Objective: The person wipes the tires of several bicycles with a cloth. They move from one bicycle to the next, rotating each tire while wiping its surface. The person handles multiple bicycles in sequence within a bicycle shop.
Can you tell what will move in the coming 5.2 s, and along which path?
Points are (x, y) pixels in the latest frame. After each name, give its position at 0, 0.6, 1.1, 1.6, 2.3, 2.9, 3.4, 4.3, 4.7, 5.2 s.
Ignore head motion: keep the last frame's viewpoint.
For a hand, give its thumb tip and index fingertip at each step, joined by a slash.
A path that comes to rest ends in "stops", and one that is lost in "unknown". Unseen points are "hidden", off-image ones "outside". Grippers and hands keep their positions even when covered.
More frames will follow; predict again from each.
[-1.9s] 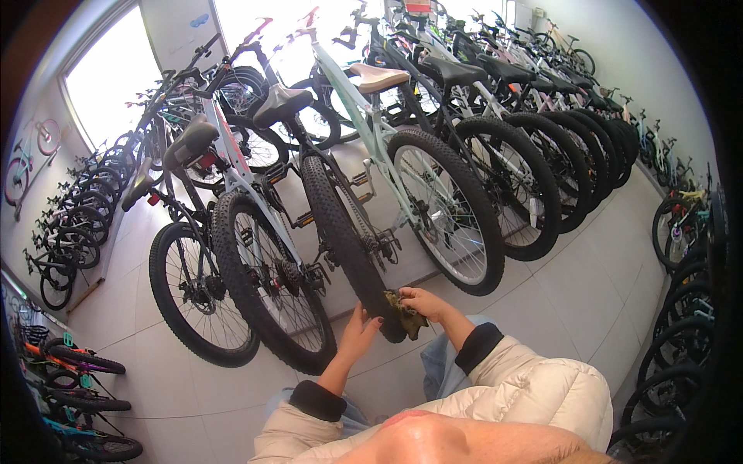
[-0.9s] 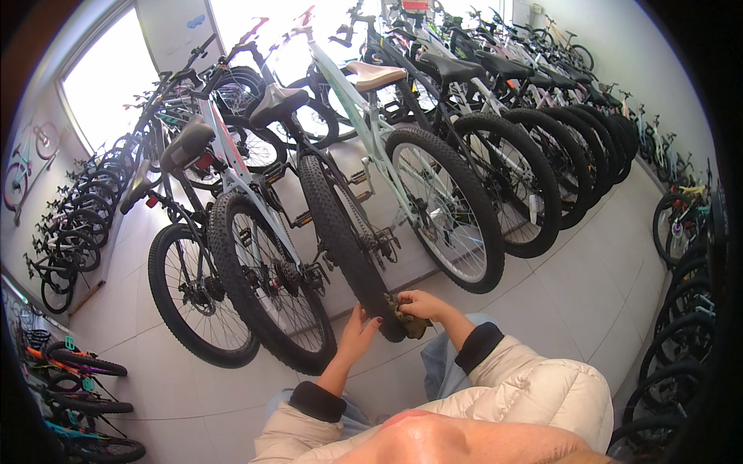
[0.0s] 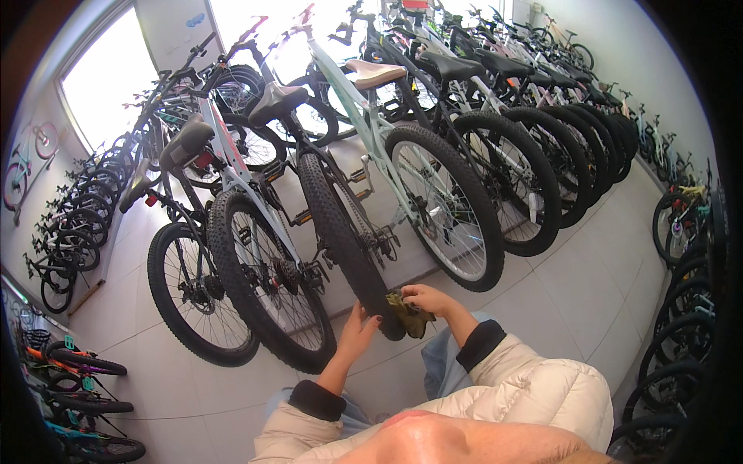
olive and gray cloth: (410, 314) (412, 320) (412, 321) (412, 320) (413, 321) (413, 320) (408, 319) (396, 318) (396, 318) (346, 243)
left hand: (377, 316)/(365, 302) (376, 316)/(362, 304) (377, 315)/(364, 303) (376, 315)/(365, 302) (377, 316)/(362, 304) (378, 317)/(360, 300) (375, 318)/(364, 303) (363, 316)/(351, 308) (359, 315)/(348, 300) (333, 288)/(305, 260)
right hand: (402, 302)/(399, 302) (402, 308)/(400, 305) (401, 308)/(399, 305) (402, 309)/(399, 304) (402, 309)/(399, 304) (402, 308)/(399, 305) (399, 312)/(397, 309) (389, 314)/(382, 305) (386, 310)/(377, 303) (347, 241)/(344, 228)

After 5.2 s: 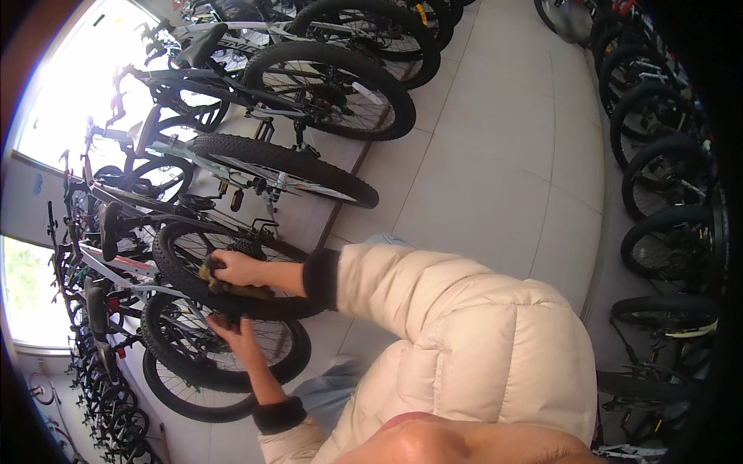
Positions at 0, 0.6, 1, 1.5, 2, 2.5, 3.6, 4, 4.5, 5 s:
olive and gray cloth: (223, 278) (284, 281) (297, 285) (300, 284) (309, 280) (185, 248) (309, 282) (291, 274) (256, 183) (298, 227)
left hand: (242, 317)/(213, 313) (216, 281)/(181, 287) (217, 282)/(182, 284) (219, 281)/(185, 282) (219, 283)/(189, 280) (216, 288)/(187, 283) (220, 282)/(191, 277) (219, 285)/(193, 279) (234, 290)/(207, 285) (243, 294)/(210, 284)
right hand: (220, 278)/(214, 269) (296, 293)/(282, 288) (307, 290)/(298, 289) (307, 289)/(298, 284) (305, 288)/(299, 284) (192, 261)/(185, 255) (317, 284)/(309, 280) (287, 269)/(277, 271) (276, 196)/(264, 183) (307, 227)/(305, 211)

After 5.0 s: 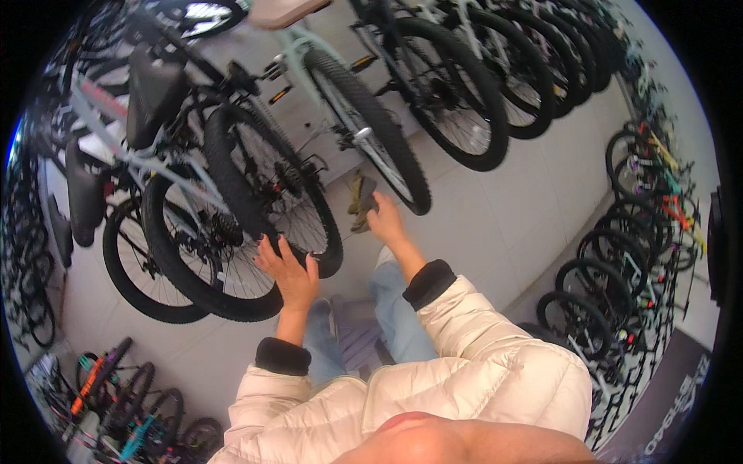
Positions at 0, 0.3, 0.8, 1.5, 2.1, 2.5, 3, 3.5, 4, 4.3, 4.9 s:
olive and gray cloth: (362, 202) (413, 202) (433, 98) (427, 120) (439, 198) (483, 159) (446, 91) (430, 77) (458, 137) (465, 161) (411, 45)
left hand: (310, 255)/(283, 235) (354, 213)/(332, 177) (385, 105)/(376, 73) (382, 110)/(373, 82) (412, 86)/(402, 57) (456, 49)/(443, 31) (457, 52)/(445, 36) (453, 48)/(442, 35) (452, 42)/(439, 32) (450, 41)/(437, 29) (460, 42)/(434, 28)
right hand: (372, 210)/(374, 192) (436, 217)/(435, 195) (433, 114)/(437, 95) (427, 132)/(430, 125) (461, 195)/(457, 193) (480, 152)/(479, 150) (444, 99)/(439, 99) (437, 95)/(430, 85) (454, 145)/(448, 143) (460, 167)/(456, 169) (409, 49)/(398, 47)

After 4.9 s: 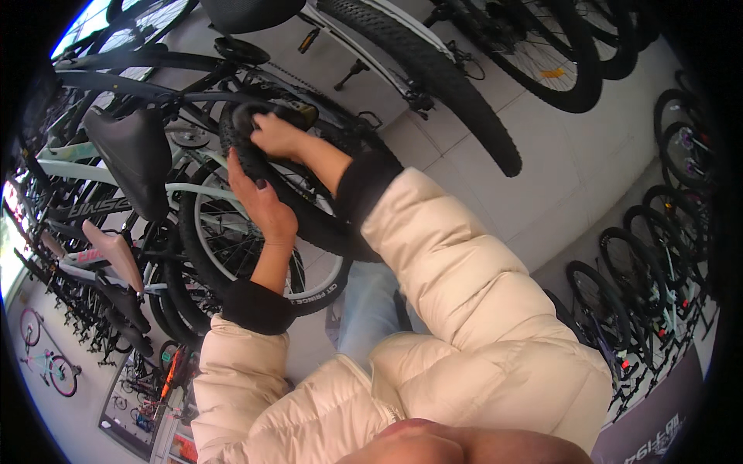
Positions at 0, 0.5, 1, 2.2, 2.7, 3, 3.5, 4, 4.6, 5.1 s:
olive and gray cloth: (265, 117) (397, 208) (395, 92) (406, 57) (464, 135) (465, 123) (450, 108) (446, 40) (452, 103) (475, 129)
left hand: (262, 178)/(235, 152) (271, 169)/(242, 144) (264, 166)/(237, 145) (394, 33)/(358, 14) unknown
right hand: (256, 141)/(254, 127) (403, 225)/(398, 210) (412, 116)/(414, 97) (409, 88)/(392, 74) (478, 151)/(472, 142) (478, 123)/(476, 114) (451, 130)/(443, 118) (452, 57)/(444, 41) (460, 129)/(453, 118) (470, 138)/(464, 138)

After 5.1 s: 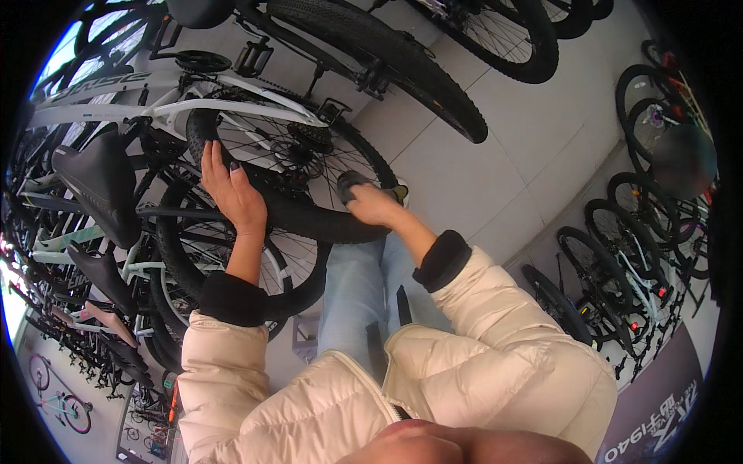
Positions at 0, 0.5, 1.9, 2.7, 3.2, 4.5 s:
olive and gray cloth: (358, 188) (353, 62) (308, 60) (440, 79) (423, 82) (380, 57)
black bicycle wheel with yellow reflector: (381, 64) (381, 64) (381, 64) (381, 64) (383, 63) (403, 53)
left hand: (235, 166)/(217, 141) (239, 168)/(220, 142) (242, 166)/(216, 146) (360, 7)/outside (367, 5)/outside (298, 3)/outside
right hand: (348, 202)/(350, 197) (360, 98)/(361, 75) (345, 57)/(336, 35) (447, 87)/(442, 81) (425, 90)/(423, 86) (385, 69)/(374, 71)

